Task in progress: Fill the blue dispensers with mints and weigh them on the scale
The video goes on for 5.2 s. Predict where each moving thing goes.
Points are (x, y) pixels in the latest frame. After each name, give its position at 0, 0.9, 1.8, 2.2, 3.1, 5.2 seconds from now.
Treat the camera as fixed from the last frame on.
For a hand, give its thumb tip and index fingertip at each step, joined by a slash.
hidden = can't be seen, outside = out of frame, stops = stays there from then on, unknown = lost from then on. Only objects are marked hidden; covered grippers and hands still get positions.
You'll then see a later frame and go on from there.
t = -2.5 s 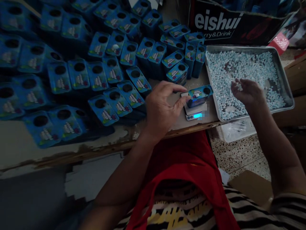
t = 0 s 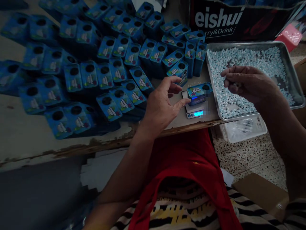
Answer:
blue mint dispenser: (178, 73) (178, 73) (178, 73) (178, 73) (178, 73) (198, 93)
left hand: (189, 100)/(182, 82) (189, 104)/(183, 91) (191, 106)/(182, 94) (187, 107)/(179, 94) (188, 109)/(181, 96) unknown
right hand: (221, 73)/(224, 75) (205, 83)/(210, 72) (221, 82)/(220, 78) (222, 87)/(219, 80) (213, 68)/(216, 77) (203, 95)/(209, 95)

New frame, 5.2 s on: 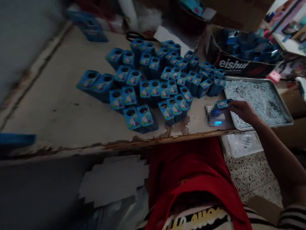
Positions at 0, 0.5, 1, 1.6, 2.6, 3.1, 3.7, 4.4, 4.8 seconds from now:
right hand: (226, 108)/(227, 109) (237, 105)/(240, 105) (244, 113)/(248, 111) (236, 105)/(240, 105) (234, 101)/(235, 100) (234, 111)/(235, 108) (237, 101)/(239, 102) (233, 105)/(225, 108) (232, 104)/(225, 107)

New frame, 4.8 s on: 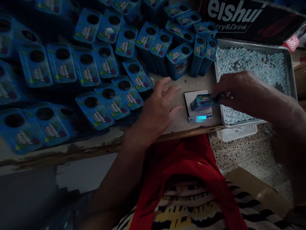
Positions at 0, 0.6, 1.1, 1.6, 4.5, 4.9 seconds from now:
left hand: (183, 106)/(180, 89) (180, 103)/(186, 91) (187, 105)/(183, 95) (198, 109)/(197, 89) unknown
right hand: (223, 95)/(212, 100) (236, 102)/(238, 92) (231, 97)/(234, 98) (235, 95)/(240, 96) (226, 96)/(226, 94) (230, 115)/(232, 96)

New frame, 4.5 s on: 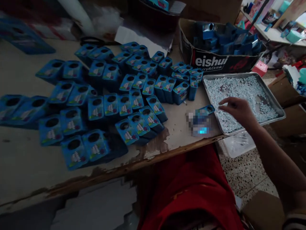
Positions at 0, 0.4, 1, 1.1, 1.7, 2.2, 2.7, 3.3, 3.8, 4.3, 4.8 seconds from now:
right hand: (217, 108)/(217, 107) (227, 125)/(224, 109) unknown

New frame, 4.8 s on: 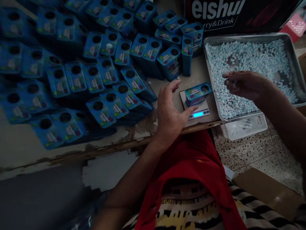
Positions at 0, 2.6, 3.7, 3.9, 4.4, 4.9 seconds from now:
blue mint dispenser: (187, 54) (199, 97) (195, 95) stops
right hand: (223, 76)/(226, 74) (203, 98)/(204, 99) (243, 75)/(243, 80) (248, 77)/(249, 83) (225, 89)/(226, 85) (197, 85)/(198, 88)

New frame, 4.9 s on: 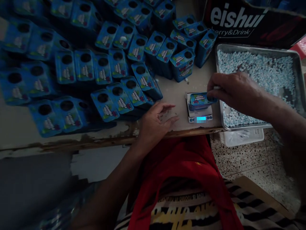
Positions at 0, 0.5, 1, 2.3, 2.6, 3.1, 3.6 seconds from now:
blue mint dispenser: (202, 101) (202, 101) (202, 101) (219, 96) (210, 89) (208, 96) (199, 93)
left hand: (179, 116)/(174, 107) (177, 116)/(173, 106) (185, 116)/(179, 105) (213, 95)/(219, 88) (211, 96)/(206, 82) (209, 102)/(205, 90) (201, 98)/(193, 85)
right hand: (207, 92)/(208, 95) (206, 98)/(207, 99) (237, 96)/(238, 93) (236, 87)/(232, 91) (237, 89)/(235, 84) (219, 94)/(214, 82) (228, 86)/(226, 81)

